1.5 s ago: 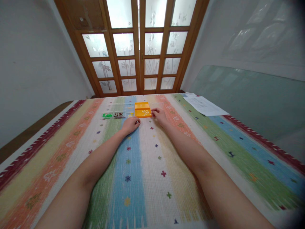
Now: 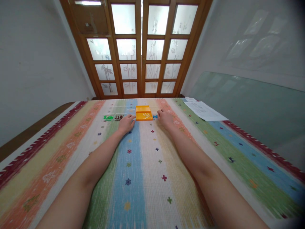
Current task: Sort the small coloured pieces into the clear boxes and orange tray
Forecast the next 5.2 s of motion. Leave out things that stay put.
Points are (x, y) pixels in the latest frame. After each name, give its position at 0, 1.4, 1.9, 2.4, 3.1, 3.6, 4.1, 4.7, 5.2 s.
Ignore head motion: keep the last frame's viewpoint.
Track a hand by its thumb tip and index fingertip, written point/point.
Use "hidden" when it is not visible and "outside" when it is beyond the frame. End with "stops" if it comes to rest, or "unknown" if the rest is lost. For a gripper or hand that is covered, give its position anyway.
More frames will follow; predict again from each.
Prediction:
clear box of blue pieces: (155, 116) hidden hidden hidden hidden (162, 116) stops
left hand: (134, 121)/(136, 118) (136, 124)/(138, 121) (137, 125)/(138, 121) (137, 125)/(139, 121) (136, 122)/(137, 119) (136, 120)/(138, 115) (130, 120)/(133, 115) (131, 125)/(134, 119) (124, 113)/(125, 105)

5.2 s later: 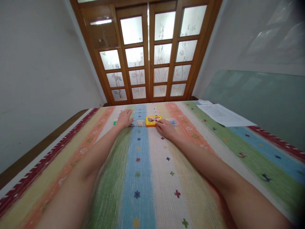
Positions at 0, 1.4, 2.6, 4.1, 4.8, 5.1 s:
left hand: (132, 119)/(133, 111) (129, 129)/(132, 125) (122, 133)/(120, 124) (129, 133)/(126, 124) stops
right hand: (157, 126)/(155, 126) (157, 127)/(155, 125) (157, 127)/(155, 125) (160, 127)/(160, 121) stops

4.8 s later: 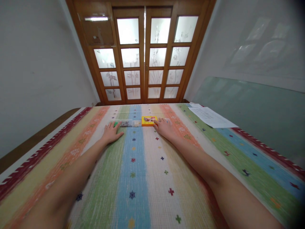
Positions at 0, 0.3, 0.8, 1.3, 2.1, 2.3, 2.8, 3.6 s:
orange plastic case with picture lid: (150, 121) (150, 121) (150, 121) (150, 121) (154, 120) (159, 119) (172, 116) (173, 115)
clear box of green pieces: (116, 124) (116, 124) (116, 124) (116, 124) (121, 124) (127, 122) (142, 117) (141, 117)
clear box of dark brown pieces: (124, 123) (125, 123) (125, 124) (125, 124) (130, 123) (135, 121) (150, 117) (150, 116)
clear box of yellow pieces: (136, 123) (136, 123) (136, 123) (136, 123) (140, 122) (145, 121) (160, 117) (160, 116)
clear box of blue pieces: (166, 122) (165, 121) (165, 121) (166, 121) (170, 121) (175, 120) (187, 118) (188, 118)
right hand: (154, 125)/(154, 122) (156, 124)/(154, 122) (156, 126)/(155, 121) (160, 126)/(158, 122) (158, 127)/(159, 123) (164, 126)/(164, 122) (177, 123)/(177, 118) (169, 125)/(168, 120)

